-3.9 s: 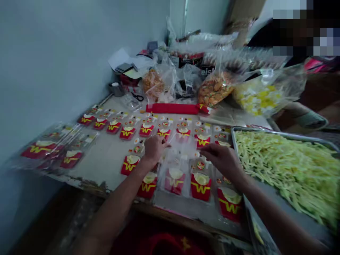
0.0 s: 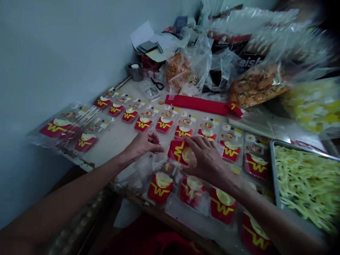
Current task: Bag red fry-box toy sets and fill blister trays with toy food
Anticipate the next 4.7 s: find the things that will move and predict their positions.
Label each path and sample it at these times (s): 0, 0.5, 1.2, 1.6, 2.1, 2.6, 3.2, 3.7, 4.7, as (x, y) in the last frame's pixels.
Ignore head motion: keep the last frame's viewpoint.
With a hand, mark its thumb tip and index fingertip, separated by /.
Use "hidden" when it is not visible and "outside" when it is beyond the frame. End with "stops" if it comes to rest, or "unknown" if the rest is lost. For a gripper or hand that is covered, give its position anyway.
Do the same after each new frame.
red fry-box toy set: (186, 154) (179, 158) (164, 160) (158, 161) (156, 159) (158, 156) (145, 157) (113, 154) (84, 135)
clear plastic sleeve: (139, 174) (136, 171) (144, 170) (150, 163) (155, 160) (160, 156) (150, 157) (122, 152) (85, 134)
clear plastic sleeve: hidden hidden (191, 186) (191, 186) (191, 186) (191, 186) (191, 186) (191, 186) (198, 178)
left hand: (165, 148)/(157, 141) (161, 147)/(157, 141) (149, 149)/(146, 137) (148, 148)/(148, 143) (149, 156)/(147, 151) (141, 152)/(145, 150) (154, 165)/(156, 169) (126, 172)/(120, 143) (198, 153)/(185, 149)
right hand: (185, 164)/(183, 137) (181, 171)/(172, 145) (158, 169)/(162, 145) (150, 172)/(156, 150) (152, 169)/(153, 141) (176, 166)/(187, 151) (166, 171)/(169, 172) (127, 142)/(137, 143) (247, 165)/(241, 162)

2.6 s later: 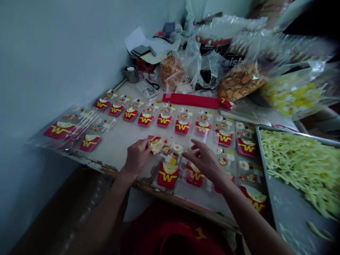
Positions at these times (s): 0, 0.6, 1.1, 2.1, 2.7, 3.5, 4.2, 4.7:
red fry-box toy set: (162, 147) (153, 146) (122, 148) (87, 136) stops
red fry-box toy set: (168, 171) (168, 171) (168, 171) (168, 171) (168, 171) (167, 172) (162, 130) (164, 138)
clear plastic sleeve: (162, 149) (155, 149) (128, 147) (88, 135) stops
clear plastic sleeve: (195, 169) (195, 169) (195, 169) (201, 161) (196, 145) (113, 167) (115, 183) (126, 181)
left hand: (147, 145)/(150, 143) (161, 153)/(163, 157) (134, 164)/(127, 137) (197, 141)/(185, 139) (191, 132)/(182, 126) (125, 146)/(117, 149) (137, 161)/(128, 159) (145, 164)/(141, 157)
right hand: (180, 152)/(187, 140) (172, 155)/(175, 158) (134, 136)/(142, 136) (237, 141)/(233, 141) (201, 113)/(197, 115) (176, 175)/(150, 165) (162, 143)/(153, 113) (163, 147)/(155, 122)

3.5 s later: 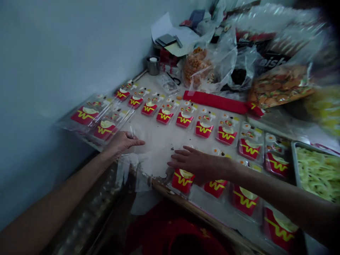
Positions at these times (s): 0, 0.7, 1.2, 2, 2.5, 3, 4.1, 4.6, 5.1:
red fry-box toy set: (185, 176) (191, 132) (191, 141) (190, 151) (177, 150) (181, 155) (154, 146) (96, 123) (122, 126)
clear plastic sleeve: (133, 161) (136, 179) (147, 180) (155, 160) (165, 156) (180, 157) (158, 147) (98, 122) (122, 125)
left hand: (145, 142)/(136, 142) (157, 159)/(147, 156) (166, 164)/(161, 156) (170, 148)/(173, 141) (164, 149)/(165, 137) (167, 146)/(167, 146) (157, 162)/(161, 132) (115, 128)/(102, 117) (181, 136)/(184, 122)
right hand: (195, 181)/(169, 165) (188, 145)/(186, 112) (187, 150)/(185, 122) (184, 164)/(178, 137) (171, 163)/(180, 137) (180, 171)/(191, 153) (179, 135)/(178, 139) (213, 142)/(210, 139) outside/(334, 170)

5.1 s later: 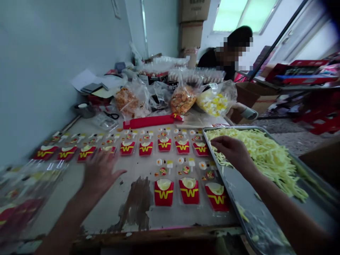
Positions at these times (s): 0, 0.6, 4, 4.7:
stack of clear plastic sleeves: hidden hidden (150, 183) (79, 234)
left hand: (121, 168)/(120, 155) (185, 124)/(185, 122) (51, 189)/(78, 177) (107, 197)/(97, 187)
right hand: (211, 143)/(210, 143) (213, 124)/(211, 122) (154, 164)/(149, 158) (125, 173)/(117, 165)

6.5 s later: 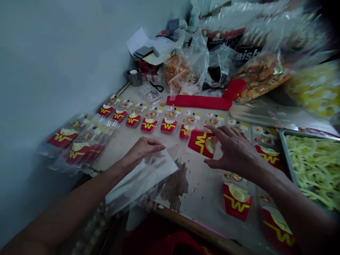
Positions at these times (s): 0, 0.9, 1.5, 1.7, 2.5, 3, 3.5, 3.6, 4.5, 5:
red fry-box toy set: (209, 145) (204, 147) (199, 164) (193, 164) (171, 171) (165, 164) (154, 165) (151, 163) (58, 141) (58, 141)
clear plastic sleeve: (139, 177) (154, 191) (147, 181) (144, 180) (164, 174) (165, 166) (158, 166) (155, 164) (58, 140) (58, 140)
left hand: (166, 149)/(164, 149) (181, 162)/(175, 147) (178, 152)/(174, 141) (174, 153)/(173, 148) (153, 167)/(157, 162) (167, 176)/(169, 178) (175, 192)/(179, 191) (172, 196)/(173, 180) (86, 132)/(61, 121) (154, 148)/(149, 146)
right hand: (206, 157)/(207, 126) (204, 156)/(205, 129) (201, 175)/(191, 148) (195, 177)/(185, 149) (177, 193)/(187, 168) (174, 188)/(189, 160) (172, 181)/(174, 184) (172, 180)/(174, 182) (204, 182)/(202, 178) (246, 219)/(244, 216)

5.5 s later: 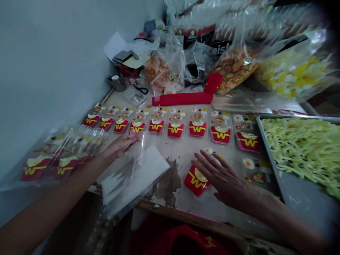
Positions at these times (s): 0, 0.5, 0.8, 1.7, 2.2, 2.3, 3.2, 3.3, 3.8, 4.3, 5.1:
red fry-box toy set: (203, 175) (199, 161) (205, 148) (199, 148) (195, 171) (191, 177) (182, 169) (181, 168) (179, 172) (172, 170) (175, 172)
clear plastic sleeve: (138, 176) (141, 175) (142, 174) (163, 184) (156, 187) (144, 198) (140, 184) (139, 182) (140, 185) (160, 177) (173, 175)
right hand: (219, 187)/(194, 164) (201, 171)/(189, 144) (200, 160)/(201, 129) (196, 159)/(200, 132) (198, 184)/(184, 155) (193, 190)/(180, 159) (180, 181)/(178, 154) (179, 181)/(177, 154) (175, 185)/(174, 157) (172, 188)/(177, 161) (178, 189)/(184, 163)

